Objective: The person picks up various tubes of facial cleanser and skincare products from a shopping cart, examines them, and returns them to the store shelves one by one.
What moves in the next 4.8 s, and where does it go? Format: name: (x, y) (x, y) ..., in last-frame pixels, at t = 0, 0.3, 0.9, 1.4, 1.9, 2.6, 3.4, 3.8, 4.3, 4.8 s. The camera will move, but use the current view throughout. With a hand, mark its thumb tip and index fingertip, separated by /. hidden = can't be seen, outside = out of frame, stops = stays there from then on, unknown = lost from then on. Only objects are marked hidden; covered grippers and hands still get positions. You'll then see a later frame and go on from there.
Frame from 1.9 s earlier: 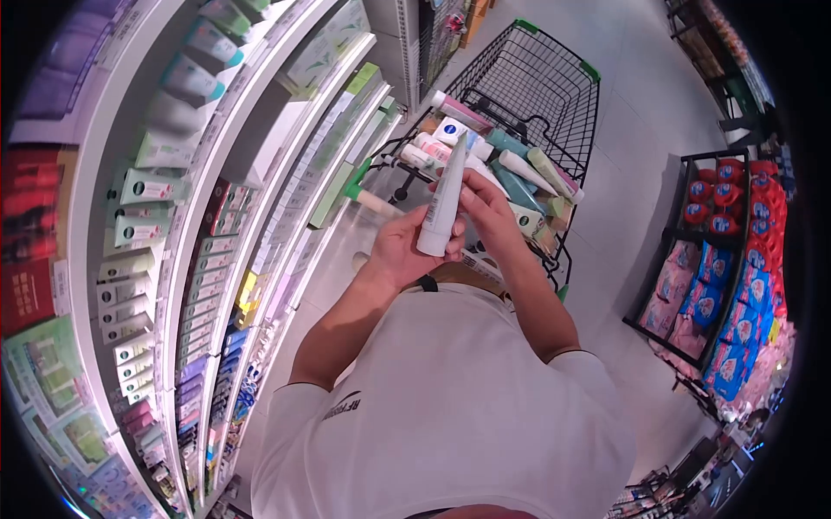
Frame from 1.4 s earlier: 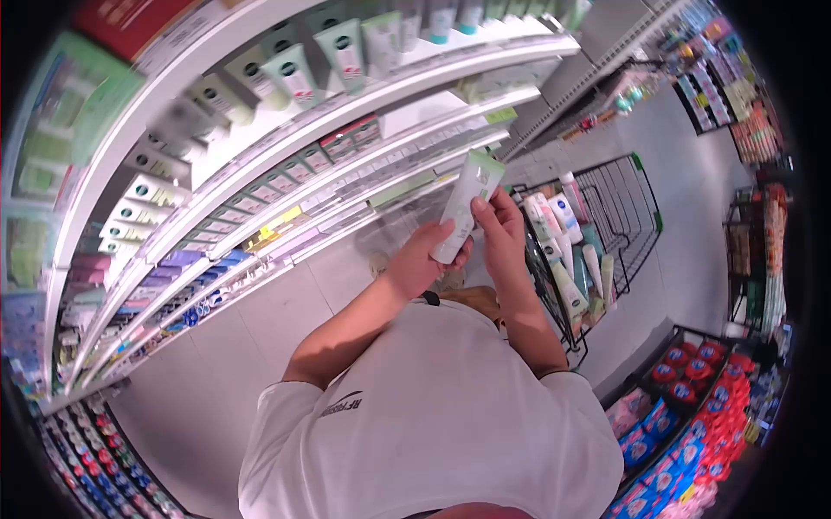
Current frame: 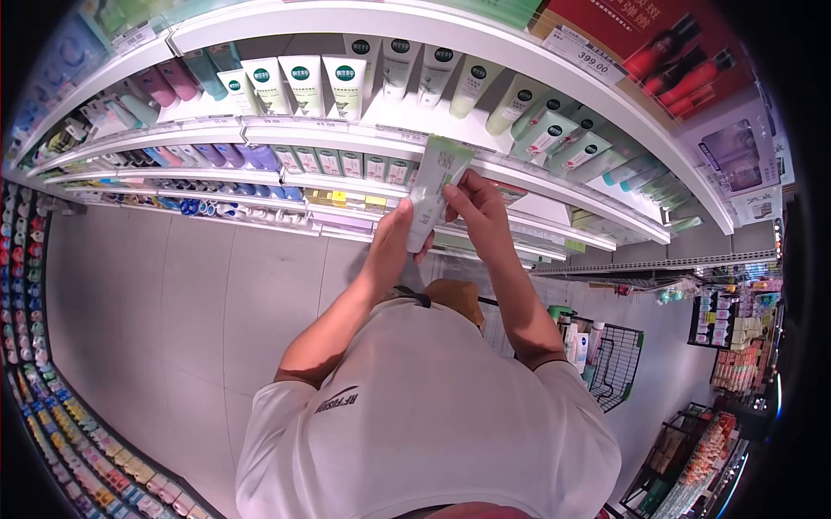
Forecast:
pale green and white tube: (435, 191) (434, 193) (457, 213) (547, 264) (585, 247) (636, 177) (617, 177) stops
black wire shopping cart with green trim: (597, 361) (597, 361) (597, 361) (597, 361) (597, 361) (597, 361) (597, 361) (597, 361) (597, 361) (583, 377)
left hand: (401, 197)/(435, 218) (402, 200)/(433, 220) (433, 214)/(454, 231) (531, 257)/(529, 278) (576, 241)/(570, 257) (561, 243)/(559, 247) (556, 260)/(553, 260) (550, 264)/(548, 262) (550, 286)/(550, 287) (508, 334)/(495, 337)
right hand: (450, 183)/(437, 184) (447, 185)/(434, 187) (473, 207)/(461, 206) (563, 266)/(552, 262) (603, 247)/(593, 237) (645, 181)/(641, 175) (625, 179)/(620, 174) (639, 194)/(640, 180) (595, 308)/(594, 305) (546, 389)/(542, 394)

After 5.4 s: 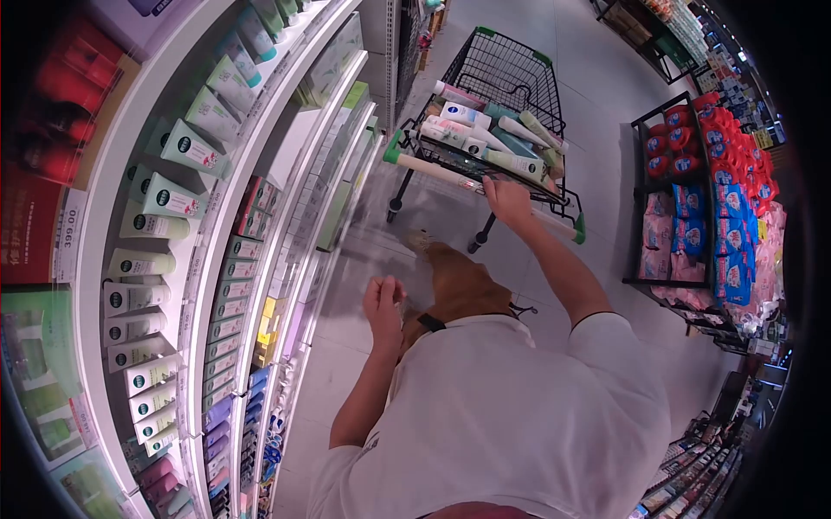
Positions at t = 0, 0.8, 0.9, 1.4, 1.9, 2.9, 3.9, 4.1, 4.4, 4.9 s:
black wire shopping cart with green trim: (493, 126) (523, 93) (526, 89) (532, 83) (529, 83) (513, 77) (449, 110) stops
white cleanser tube with green logo and leaf print: (521, 131) (521, 131) (521, 131) (521, 131) (521, 131) (541, 88) (333, 175) (303, 203) (288, 237) (268, 273)
left hand: (390, 278)/(395, 288) (469, 144)/(475, 132) (476, 123)/(484, 114) (488, 116)/(483, 112) (488, 114)/(482, 113) (488, 109)/(482, 108) (290, 192)/(311, 155) (261, 232)/(274, 194) (231, 290)/(248, 236) (212, 322)/(237, 278)
right hand: (487, 178)/(495, 194) (496, 153)/(503, 166) (497, 150)/(504, 160) (502, 155)/(510, 151) (520, 122)/(522, 109) (534, 81)/(539, 66) (346, 159)/(330, 211) (318, 236)/(298, 217) (296, 274)/(275, 255) (267, 313)/(250, 283)

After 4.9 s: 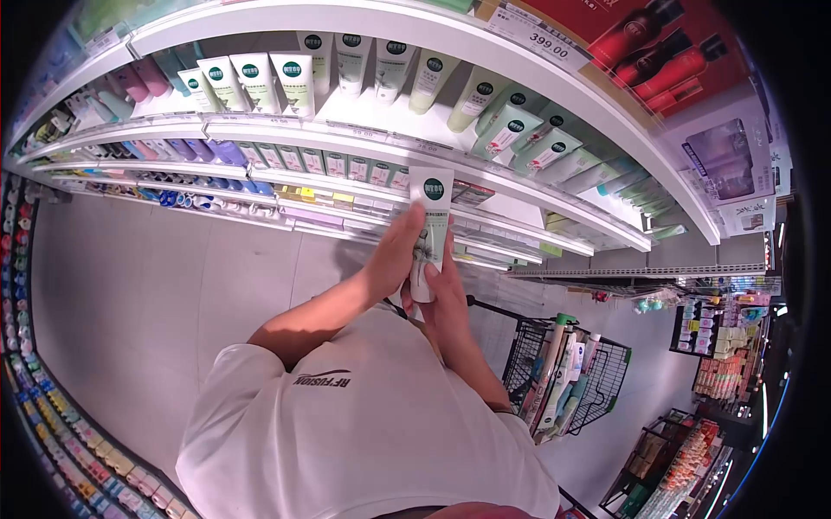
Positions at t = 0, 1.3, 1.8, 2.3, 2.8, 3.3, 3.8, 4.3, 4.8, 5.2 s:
black wire shopping cart with green trim: (574, 376) (574, 376) (574, 376) (574, 376) (574, 376) (574, 376) (574, 376) (574, 376) (608, 408) (596, 404)
white cleanser tube with green logo and leaf print: (428, 230) (384, 79) (353, 78) (350, 85) (350, 87) (379, 99) hidden hidden hidden hidden
left hand: (410, 199)/(447, 219) (380, 164)/(341, 109) (363, 151)/(321, 107) (360, 154)/(316, 108) (361, 153)/(319, 107) (352, 156)/(320, 111) (493, 265)/(514, 242) (544, 368)/(562, 359) (571, 379)/(581, 371) (563, 364)/(574, 356)
right hand: (428, 264)/(435, 227) (359, 104)/(372, 99) (333, 100)/(346, 92) (335, 108)/(345, 93) (335, 110)/(351, 93) (365, 110)/(387, 80) (482, 259)/(498, 244) (539, 365)/(548, 362) (556, 394)/(558, 394) (540, 397)/(545, 395)

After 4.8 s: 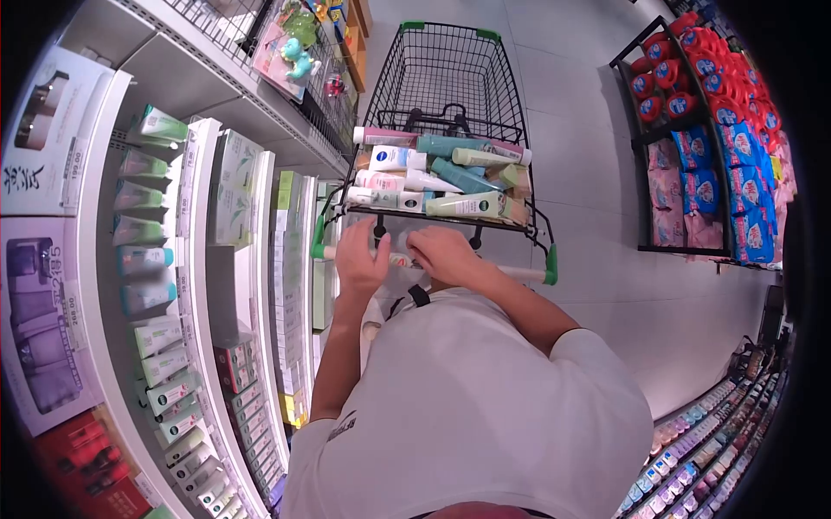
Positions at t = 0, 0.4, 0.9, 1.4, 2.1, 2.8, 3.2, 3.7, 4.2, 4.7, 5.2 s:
black wire shopping cart with green trim: (443, 143) (451, 138) (447, 139) (445, 145) (425, 149) stops
white cleanser tube with green logo and leaf print: (387, 199) (387, 199) (395, 200) (379, 177) (298, 333) (248, 450) (245, 468) (240, 476) (248, 474) (236, 472) (194, 474)
left hand: (387, 240)/(374, 221) (392, 202)/(379, 184) (403, 203)/(389, 188) (390, 187)/(377, 179) (302, 344)/(300, 341) (267, 460)/(256, 446) (268, 478)/(259, 466) (266, 483)/(252, 475) (268, 471)/(251, 466) (262, 476)/(240, 473) (268, 479)/(253, 478)
right hand: (414, 255)/(416, 249) (423, 270)/(425, 253) (422, 277)/(421, 261) (419, 279)/(417, 260) (310, 338)/(306, 328) (241, 450)/(243, 445) (225, 463)/(231, 462) (225, 476)/(231, 474) (219, 474)/(237, 477) (241, 483)/(234, 475) (201, 482)/(196, 471)

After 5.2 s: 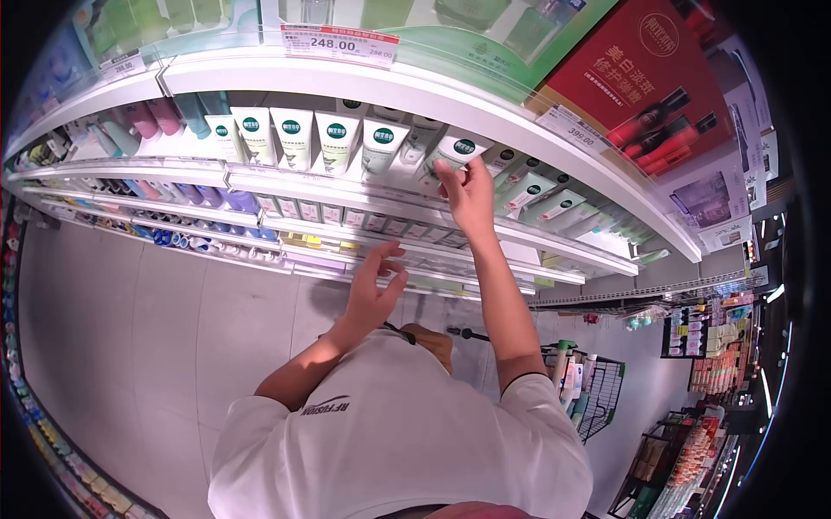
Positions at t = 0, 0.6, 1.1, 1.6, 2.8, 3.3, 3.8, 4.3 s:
white cleanser tube with green logo and leaf print: (451, 157) (428, 155) (423, 157) (423, 158) hidden hidden hidden hidden
right hand: (438, 160)/(444, 158) (415, 164)/(422, 154) (409, 171)/(414, 157) (413, 172)/(421, 157) (530, 349)/(525, 345) (571, 408)/(568, 406) (561, 448)/(562, 449) (549, 441)/(558, 442)

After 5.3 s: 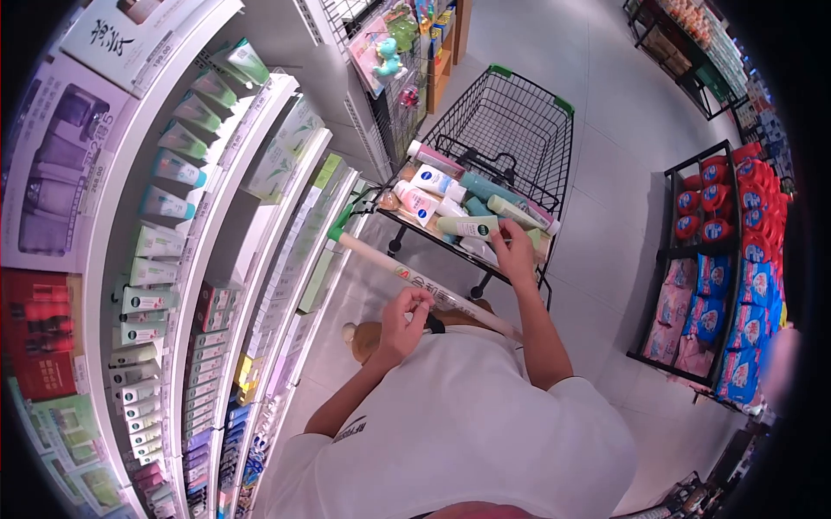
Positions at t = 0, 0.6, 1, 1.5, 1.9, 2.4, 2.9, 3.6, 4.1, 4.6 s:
yellow-green tube with dark green logo: (470, 227) (374, 271) (300, 359) (231, 406) (210, 395) (196, 400) (197, 400) (193, 395) (134, 363) (145, 362)
left hand: (424, 303)/(427, 298) (373, 321)/(356, 305) (325, 370)/(317, 361) (246, 413)/(243, 407) (227, 406)/(225, 397) (207, 409)/(206, 399) (207, 411)/(209, 400) (207, 405)/(191, 395) (213, 412)/(196, 404) (212, 412)/(198, 405)
right hand: (493, 231)/(497, 229) (399, 241)/(407, 242) (284, 344)/(287, 339) (210, 403)/(218, 406) (190, 391)/(195, 393) (185, 402)/(186, 398) (184, 400)/(185, 397) (193, 412)/(189, 398) (133, 383)/(131, 372) (145, 376)/(144, 366)

